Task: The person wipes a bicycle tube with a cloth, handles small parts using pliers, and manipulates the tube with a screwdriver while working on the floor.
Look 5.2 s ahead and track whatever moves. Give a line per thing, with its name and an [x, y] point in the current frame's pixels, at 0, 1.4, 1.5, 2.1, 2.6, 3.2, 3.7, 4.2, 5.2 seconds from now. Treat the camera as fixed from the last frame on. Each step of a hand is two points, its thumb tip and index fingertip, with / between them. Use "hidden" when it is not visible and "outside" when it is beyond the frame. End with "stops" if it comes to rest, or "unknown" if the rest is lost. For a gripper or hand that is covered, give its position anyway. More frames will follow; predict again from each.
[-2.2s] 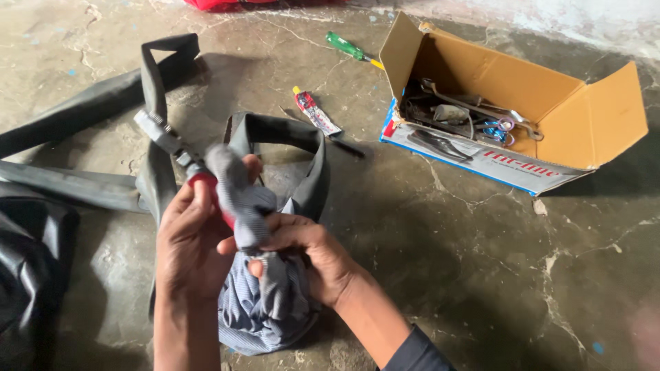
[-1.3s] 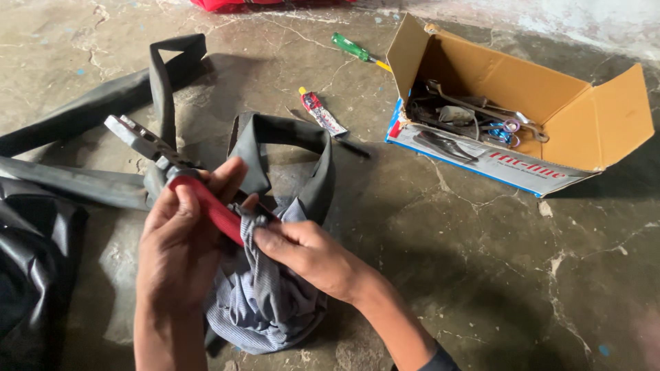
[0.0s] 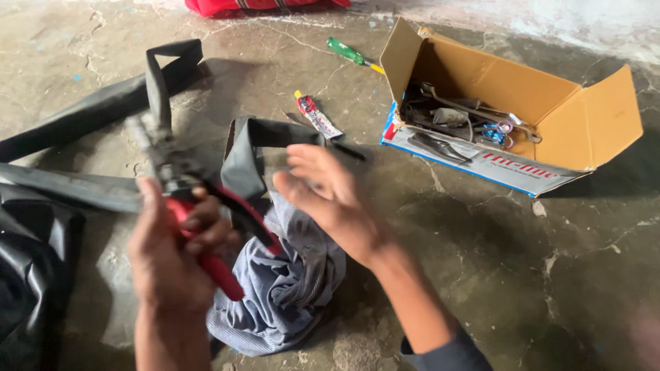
red-handled pliers: [186, 201] [210, 199] [211, 199] [212, 205] [293, 161] [474, 118] [431, 122] stops
blue-grey striped cloth: [278, 280] [278, 280] [278, 280] [278, 280] [278, 280] [288, 280] [280, 281] [257, 307] [259, 273]
yellow screwdriver: hidden hidden hidden hidden [213, 239] [213, 239] [213, 239] [213, 239] [261, 196]
left hand: [137, 183]/[195, 195] [247, 182]/[247, 206] [248, 184]/[246, 206] [249, 190]/[247, 215] [230, 189]/[274, 183] [295, 207]/[288, 206] [293, 206]/[286, 205] [254, 215]/[252, 206] [250, 218]/[259, 216]
right hand: [278, 194]/[291, 155] [245, 255]/[249, 214] [246, 256]/[251, 217] [236, 248]/[247, 221] [293, 207]/[273, 176] [511, 92]/[494, 111] [365, 149]/[359, 147] [265, 204]/[268, 191] [272, 183]/[270, 183]

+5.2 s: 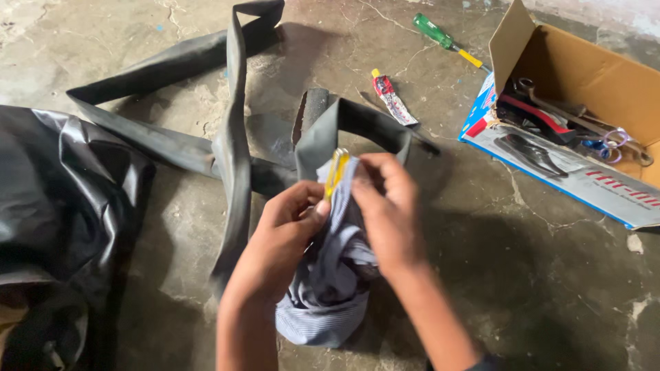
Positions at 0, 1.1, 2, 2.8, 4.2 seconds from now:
blue-grey striped cloth: [330, 263] [331, 290] [327, 292] [327, 292] [329, 255]
yellow screwdriver: [333, 180] [257, 195] [271, 198] [265, 192] [262, 195]
left hand: [329, 204]/[337, 203] [254, 203]/[262, 190] [271, 201]/[277, 190] [265, 198]/[277, 188] [278, 213]/[279, 189]
right hand: [356, 171]/[353, 170] [298, 226]/[310, 218] [307, 223]/[310, 207] [294, 216]/[319, 215] [305, 213]/[304, 196]

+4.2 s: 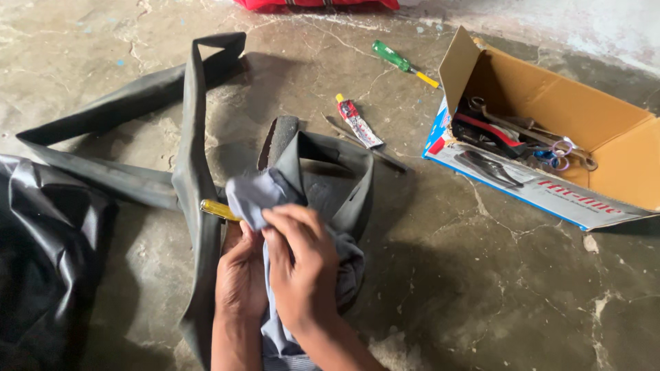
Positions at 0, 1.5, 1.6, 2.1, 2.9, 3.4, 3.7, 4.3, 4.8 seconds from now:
blue-grey striped cloth: [299, 273] [291, 289] [294, 290] [298, 294] [293, 288] [289, 289] [294, 287] [295, 286] [291, 282]
yellow screwdriver: [233, 214] [245, 204] [246, 201] [241, 208] [236, 190] [237, 201] [249, 206] [248, 202] hidden
left hand: [249, 232]/[249, 208] [251, 231]/[267, 226] [252, 230]/[263, 220] [265, 232]/[266, 215] [259, 233]/[260, 215] [261, 223]/[262, 215] [258, 237]/[265, 226] [261, 230]/[271, 224] [264, 233]/[258, 211]
right hand: [273, 233]/[270, 216] [233, 230]/[248, 201] [238, 208]/[247, 196] [243, 187]/[245, 183] [239, 214]/[246, 188] [243, 186]/[244, 177] [234, 247]/[220, 232] [249, 226]/[249, 209] [232, 204]/[222, 185]

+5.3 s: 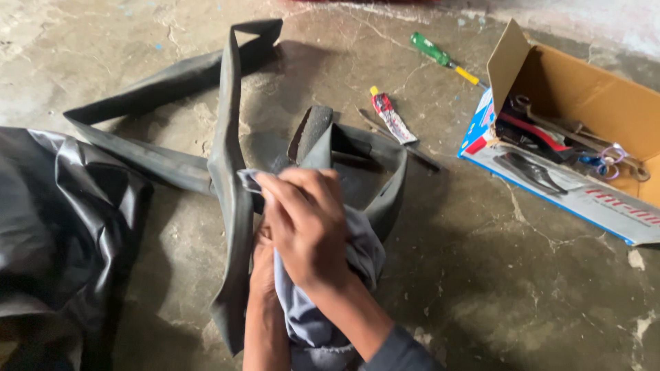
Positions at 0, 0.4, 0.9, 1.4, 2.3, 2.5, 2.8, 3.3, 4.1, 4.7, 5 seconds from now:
blue-grey striped cloth: [325, 278] [332, 288] [326, 291] [331, 294] [329, 293] [327, 291] [320, 295] [324, 305] stops
yellow screwdriver: hidden hidden hidden hidden hidden hidden [276, 212] [283, 223] [280, 219] [285, 222] [288, 223]
left hand: [288, 225]/[292, 206] [301, 237]/[300, 224] [296, 231]/[293, 209] [293, 228]/[292, 215] [286, 225]/[286, 211] [297, 239]/[280, 208] [291, 223]/[280, 197] [280, 226]/[275, 201] [281, 222]/[292, 196] [287, 222]/[300, 195] [286, 224]/[278, 202]
right hand: [271, 197]/[265, 180] [290, 228]/[281, 223] [275, 212]/[266, 198] [268, 213]/[259, 202] [267, 216]/[266, 203] [282, 217]/[280, 207] [317, 225]/[311, 212] [302, 238]/[327, 255] [299, 248]/[301, 244] [311, 238]/[311, 229] [321, 243]/[323, 234]

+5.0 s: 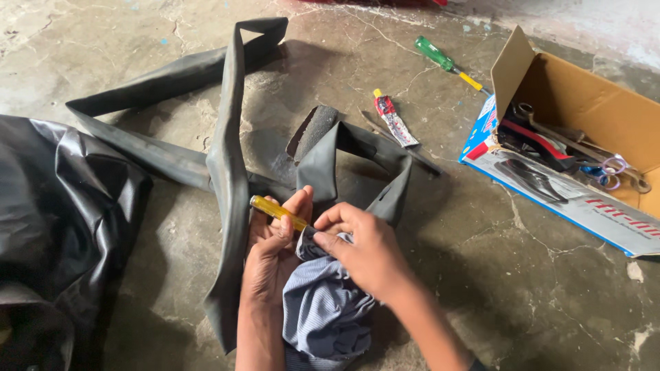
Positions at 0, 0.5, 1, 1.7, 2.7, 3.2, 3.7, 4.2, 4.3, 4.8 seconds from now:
blue-grey striped cloth: [325, 301] [331, 301] [339, 283] [326, 298] [328, 294] [331, 295] [336, 285] [340, 293] [339, 295] [336, 303]
yellow screwdriver: [289, 217] [282, 215] [283, 216] [285, 212] [290, 208] [288, 207] [273, 198] [302, 213] [303, 216] [298, 215]
left hand: [287, 218]/[279, 196] [282, 218]/[270, 197] [282, 220]/[269, 204] [285, 214]/[271, 198] [289, 214]/[280, 196] [295, 227]/[285, 198] [296, 221]/[293, 198] [289, 219]/[294, 203] [289, 218]/[294, 203] [282, 214]/[281, 203]
right hand: [321, 239]/[324, 229] [325, 248]/[328, 244] [363, 183]/[363, 182] [337, 229]/[335, 212] [345, 203]/[347, 190] [310, 222]/[308, 214] [287, 192]/[288, 188] [321, 227]/[326, 224] [341, 233]/[344, 229] [345, 226]/[352, 195]

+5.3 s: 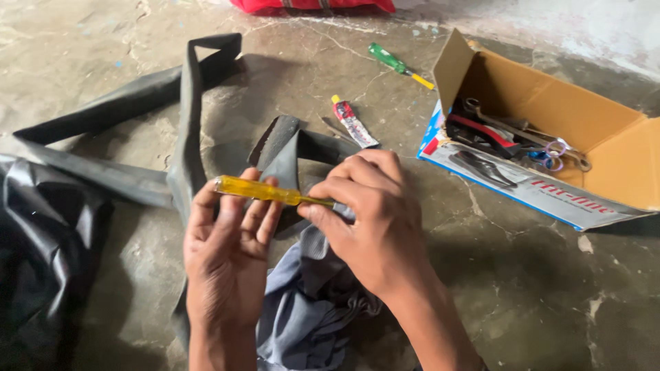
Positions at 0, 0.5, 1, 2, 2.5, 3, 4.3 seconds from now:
blue-grey striped cloth: [315, 294] [310, 285] [330, 265] stops
yellow screwdriver: [274, 194] [257, 188] [280, 179] [462, 137] [540, 144] stops
left hand: [226, 200]/[225, 176] [218, 196]/[219, 185] [242, 189]/[245, 177] [455, 101]/[466, 100] [505, 105]/[485, 132] [383, 129]/[368, 122] [320, 200]/[292, 170]
right hand: [306, 208]/[314, 195] [327, 173]/[317, 173] [354, 177]/[335, 157] [614, 143]/[552, 132] outside/[608, 158] [592, 149]/[559, 129] [324, 201]/[327, 184]

